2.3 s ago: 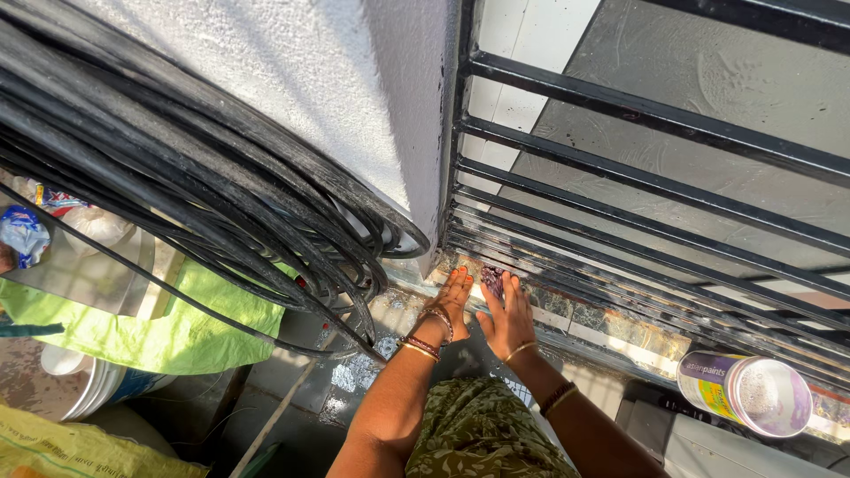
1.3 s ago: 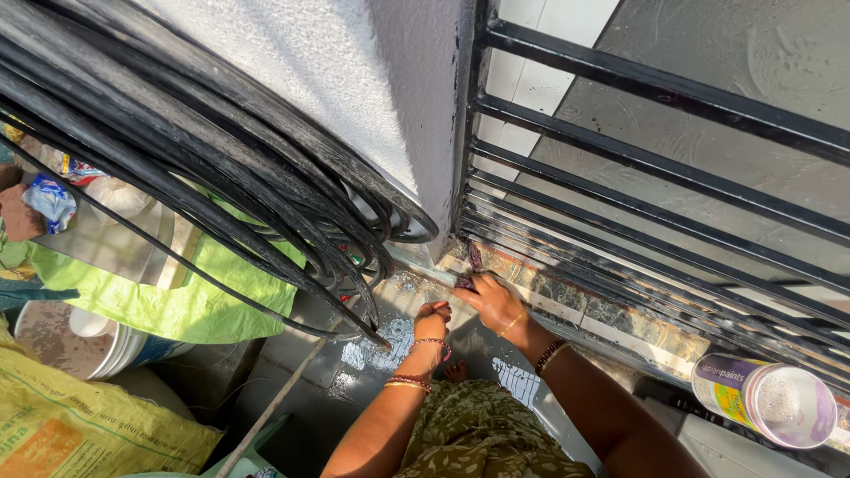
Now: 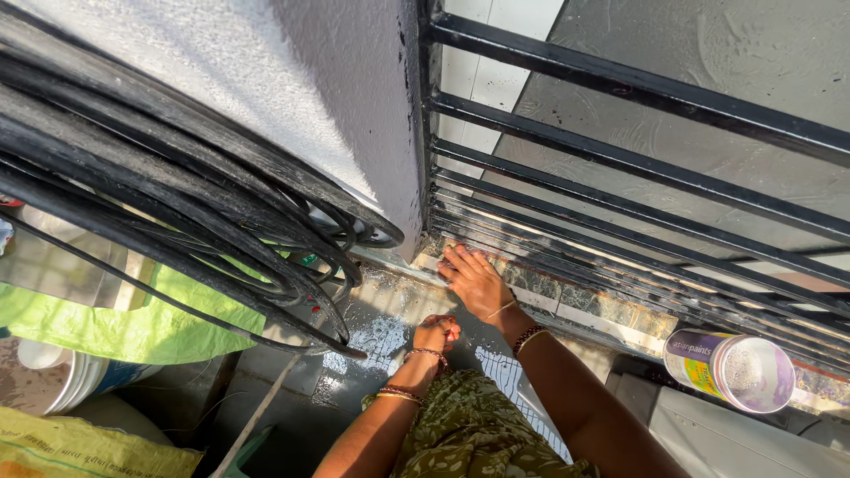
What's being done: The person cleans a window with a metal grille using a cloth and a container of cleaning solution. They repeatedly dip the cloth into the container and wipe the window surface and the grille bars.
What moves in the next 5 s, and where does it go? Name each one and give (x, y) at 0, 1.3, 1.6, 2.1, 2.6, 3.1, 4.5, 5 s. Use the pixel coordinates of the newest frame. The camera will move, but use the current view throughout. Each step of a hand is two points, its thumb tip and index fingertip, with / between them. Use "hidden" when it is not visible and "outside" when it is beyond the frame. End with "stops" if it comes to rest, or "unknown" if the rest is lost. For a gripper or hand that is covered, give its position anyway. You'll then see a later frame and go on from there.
dark purple cloth: (452, 248) (512, 291) (557, 291) (692, 390) (737, 397) (749, 400) (815, 430) hidden
left hand: (448, 322)/(451, 319) (470, 332)/(473, 330) (488, 343)/(489, 343) (566, 362)/(566, 363) (745, 449)/(744, 431) outside/(759, 432) (805, 400)/(798, 411) (825, 401)/(798, 402)
right hand: (453, 282)/(443, 264) (469, 291)/(454, 268) (540, 322)/(538, 287) (704, 410)/(695, 387) (755, 411)/(736, 384) (762, 420)/(743, 377) outside/(841, 430) outside

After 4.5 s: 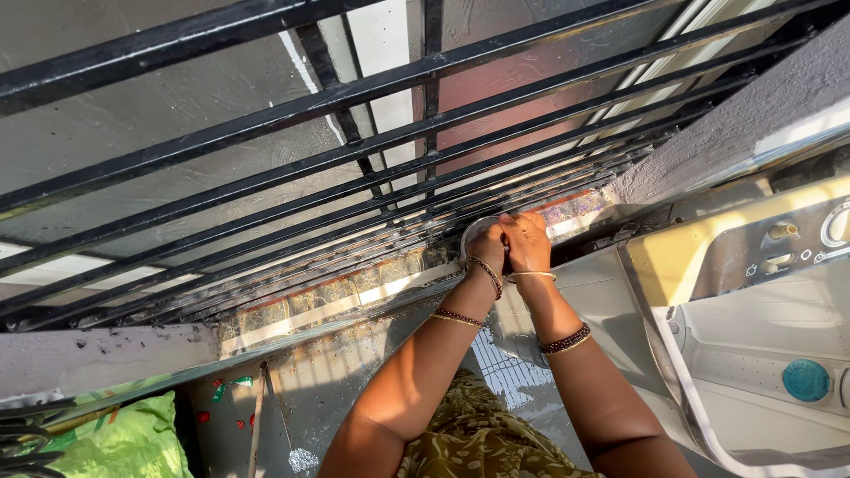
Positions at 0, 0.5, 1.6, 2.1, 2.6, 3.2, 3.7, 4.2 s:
dark purple cloth: (506, 240) hidden hidden (432, 301) (412, 262) (330, 288) (335, 287) (266, 313)
left hand: (499, 221)/(507, 231) (510, 212)/(506, 223) (526, 226)/(520, 234) (412, 281)/(431, 280) (333, 331)/(345, 329) (313, 349)/(322, 343) (284, 358)/(291, 353) (265, 370)/(271, 368)
right hand: (504, 217)/(504, 232) (524, 228)/(506, 223) (499, 214)/(502, 240) (443, 304)/(429, 283) (399, 289)/(401, 278) (325, 318)/(317, 308) (321, 324)/(328, 294) (285, 334)/(289, 303)

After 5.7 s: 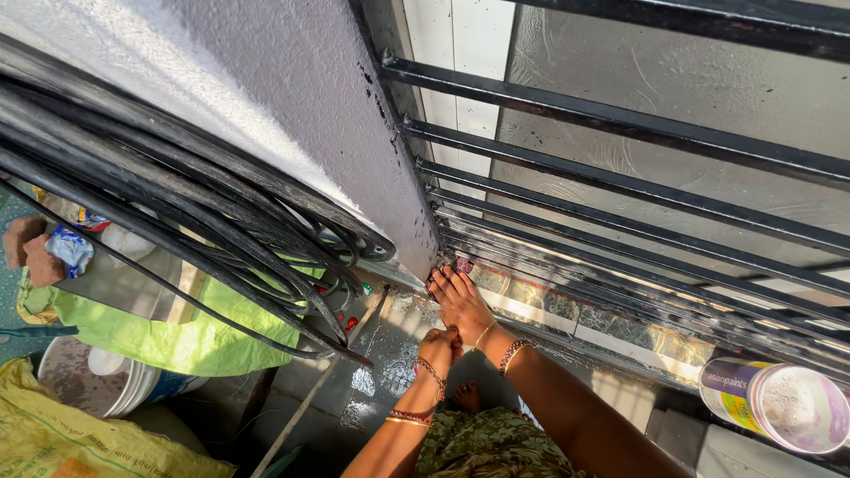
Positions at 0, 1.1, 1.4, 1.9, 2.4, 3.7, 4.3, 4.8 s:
dark purple cloth: (449, 272) (452, 276) (501, 308) (452, 251) (582, 289) (785, 441) (796, 437) (803, 434)
left hand: (453, 328)/(453, 333) (449, 330)/(450, 330) (463, 324)/(466, 325) (462, 328)/(464, 328) (470, 330)/(472, 330) (627, 393)/(625, 395) outside/(807, 446) (745, 477)/(819, 455)
right hand: (442, 306)/(431, 276) (465, 304)/(442, 291) (514, 333)/(502, 321) (461, 268)/(446, 254) (581, 304)/(574, 281) (824, 449)/(847, 436) (764, 424)/(760, 406) (827, 443)/(808, 420)

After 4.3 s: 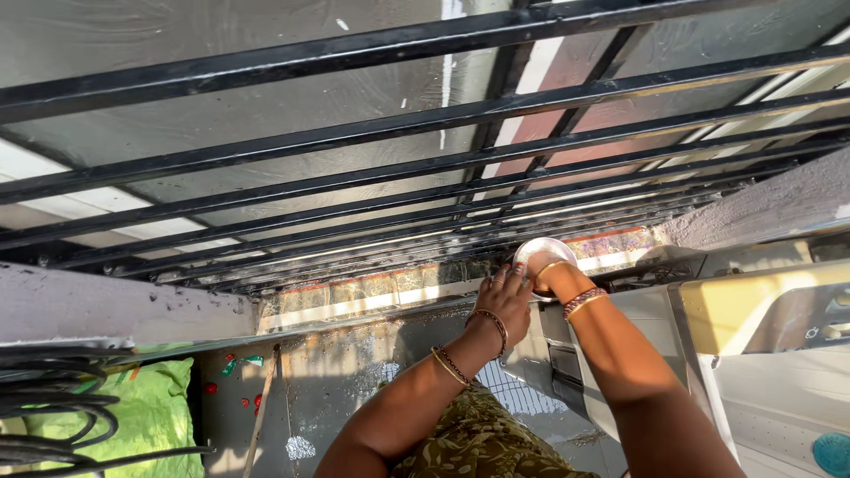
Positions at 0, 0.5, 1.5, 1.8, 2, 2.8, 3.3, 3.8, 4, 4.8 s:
dark purple cloth: (515, 277) (532, 269) (556, 264) (552, 266) (558, 247) hidden hidden hidden (539, 253) (399, 297)
left hand: (525, 311)/(528, 278) (497, 327)/(531, 279) (529, 236)/(537, 244) (534, 229)/(549, 245) (535, 227)/(553, 246) (554, 229)/(553, 245) (586, 265)/(544, 242) (588, 260)/(541, 250) (571, 242)/(555, 249) (371, 291)/(376, 292)
right hand: (524, 275)/(520, 263) (544, 266)/(532, 257) (579, 260)/(561, 243) (564, 243)/(563, 261) (558, 251)/(559, 241) (552, 245)/(547, 245) (544, 233)/(542, 251) (547, 225)/(546, 252) (537, 244)/(537, 246) (409, 295)/(428, 278)

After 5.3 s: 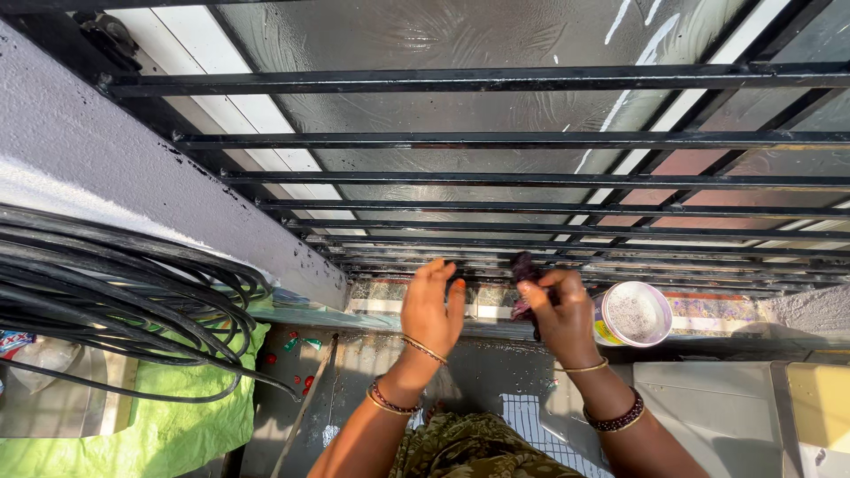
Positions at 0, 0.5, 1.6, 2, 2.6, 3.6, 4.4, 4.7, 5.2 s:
dark purple cloth: (526, 285) (446, 221) (598, 183) (404, 178) (547, 192) (476, 258) (462, 303) (434, 308) (446, 284)
left hand: (459, 283)/(448, 267) (388, 215)/(365, 186) (346, 226)/(336, 204) (348, 224)/(341, 207) (342, 224)/(339, 210) (435, 284)/(425, 259) (433, 298)/(441, 308) (412, 277)/(413, 273) (457, 311)/(434, 275)
right hand: (523, 287)/(540, 282) (420, 264)/(439, 236) (498, 198)/(566, 172) (370, 246)/(397, 190) (467, 206)/(520, 181) (476, 291)/(486, 263) (469, 294)/(471, 276) (446, 333)/(425, 332) (457, 296)/(442, 304)

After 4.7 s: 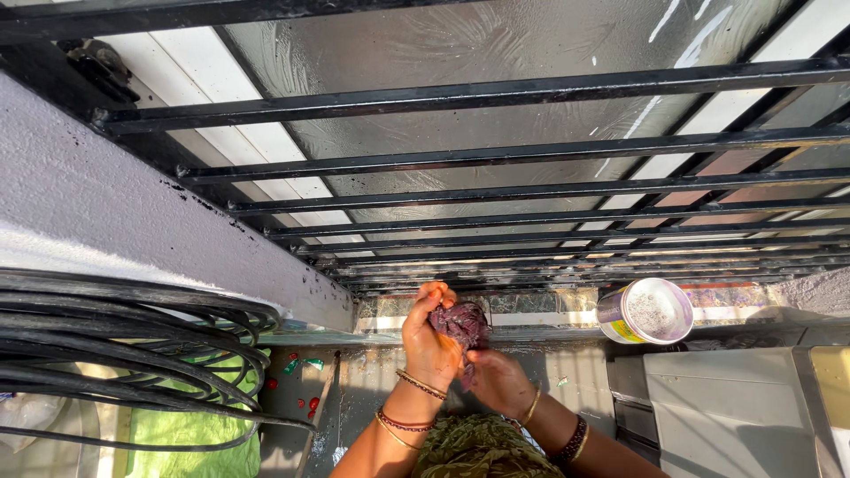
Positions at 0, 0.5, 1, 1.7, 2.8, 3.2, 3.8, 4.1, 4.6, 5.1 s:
dark purple cloth: (460, 325) (471, 300) (534, 247) (493, 297) (546, 206) (460, 217) (393, 222) (432, 227) (538, 230) (374, 240)
left hand: (435, 296)/(436, 292) (490, 328)/(458, 292) (419, 272)/(417, 260) (368, 234)/(356, 209) (360, 242)/(359, 236) (364, 242)/(361, 236) (365, 245)/(365, 236) (363, 245)/(359, 235) stops
right hand: (473, 350)/(451, 350) (481, 310)/(466, 319) (524, 280)/(527, 257) (509, 315)/(499, 308) (472, 239)/(525, 208) (431, 256)/(441, 218) (396, 263)/(382, 239) (411, 277)/(402, 241) (523, 243)/(533, 226) (363, 260)/(350, 243)

